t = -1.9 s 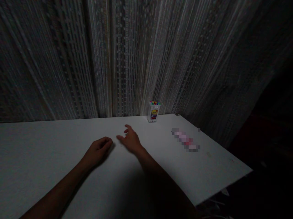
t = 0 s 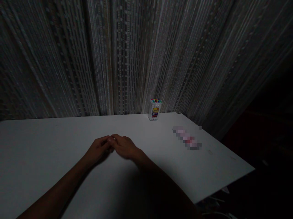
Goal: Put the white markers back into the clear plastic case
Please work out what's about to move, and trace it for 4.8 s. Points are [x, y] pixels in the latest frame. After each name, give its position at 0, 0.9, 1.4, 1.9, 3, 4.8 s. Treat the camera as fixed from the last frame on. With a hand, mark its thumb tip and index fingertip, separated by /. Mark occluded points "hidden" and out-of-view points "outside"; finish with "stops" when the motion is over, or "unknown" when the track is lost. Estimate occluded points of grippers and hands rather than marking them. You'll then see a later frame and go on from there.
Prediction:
left hand: [115, 140]/[114, 146] [116, 142]/[107, 149] stops
right hand: [109, 139]/[108, 140] [146, 121]/[149, 120] [148, 117]/[158, 114] [149, 116]/[157, 114] [162, 123]/[166, 119] [192, 148]/[200, 150]

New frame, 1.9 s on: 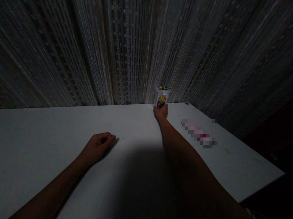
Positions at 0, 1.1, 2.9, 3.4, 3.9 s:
right hand: [155, 106]/[163, 104] [170, 115]/[174, 111] [207, 146]/[215, 148] [197, 134]/[204, 128] [154, 109]/[164, 106]

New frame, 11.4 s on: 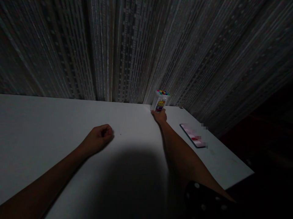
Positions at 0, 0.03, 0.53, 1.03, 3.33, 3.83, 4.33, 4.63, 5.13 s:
clear plastic marker case: [160, 102] [160, 102] [160, 102] [160, 102] [160, 103] [160, 103] [159, 103] [156, 103] [109, 122]
bunch of white markers: [161, 100] [161, 100] [161, 100] [161, 100] [160, 100] [160, 100] [160, 100] [156, 101] [105, 122]

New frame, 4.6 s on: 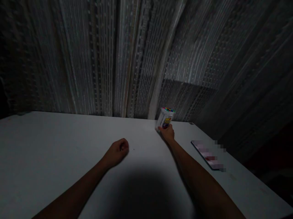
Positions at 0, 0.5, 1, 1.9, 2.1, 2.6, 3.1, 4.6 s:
clear plastic marker case: [165, 120] [129, 139] [133, 142] [140, 143] [140, 143] [144, 143] [145, 142] [152, 130]
bunch of white markers: [166, 118] [126, 139] [127, 145] [115, 146] [115, 146] [108, 151] [102, 165] [102, 161]
left hand: [130, 149]/[128, 148] [114, 126]/[120, 129] [116, 135]/[121, 135] [104, 135]/[103, 135] [105, 135]/[102, 134] [103, 136]/[101, 135] [122, 175]/[122, 149] [104, 137]/[108, 136]
right hand: [159, 127]/[166, 125] [140, 148]/[140, 129] [145, 147]/[150, 127] [150, 140]/[155, 129] [150, 140]/[154, 129] [154, 140]/[156, 128] [153, 141]/[155, 129] [158, 134]/[155, 132]

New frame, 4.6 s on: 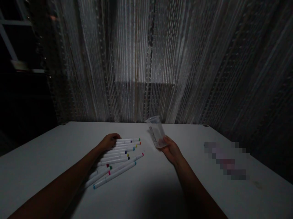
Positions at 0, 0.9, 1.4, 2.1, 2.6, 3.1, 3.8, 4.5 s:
clear plastic marker case: [157, 133] [156, 136] [163, 132] [169, 126] stops
bunch of white markers: [117, 159] [118, 154] [121, 153] [121, 154] [121, 157] [117, 164] [117, 163] [120, 160]
left hand: [118, 140]/[121, 139] [125, 173]/[129, 151] [135, 158]/[132, 144] [127, 150]/[124, 140] [127, 148]/[123, 141] [123, 150]/[122, 143] [117, 148]/[113, 148] [119, 149]/[119, 142]
right hand: [163, 137]/[161, 135] [153, 148]/[157, 138] [157, 142]/[165, 138] [161, 143]/[163, 138] [130, 154]/[132, 147] [119, 168]/[125, 148] [130, 169]/[122, 163] [113, 191]/[108, 171]

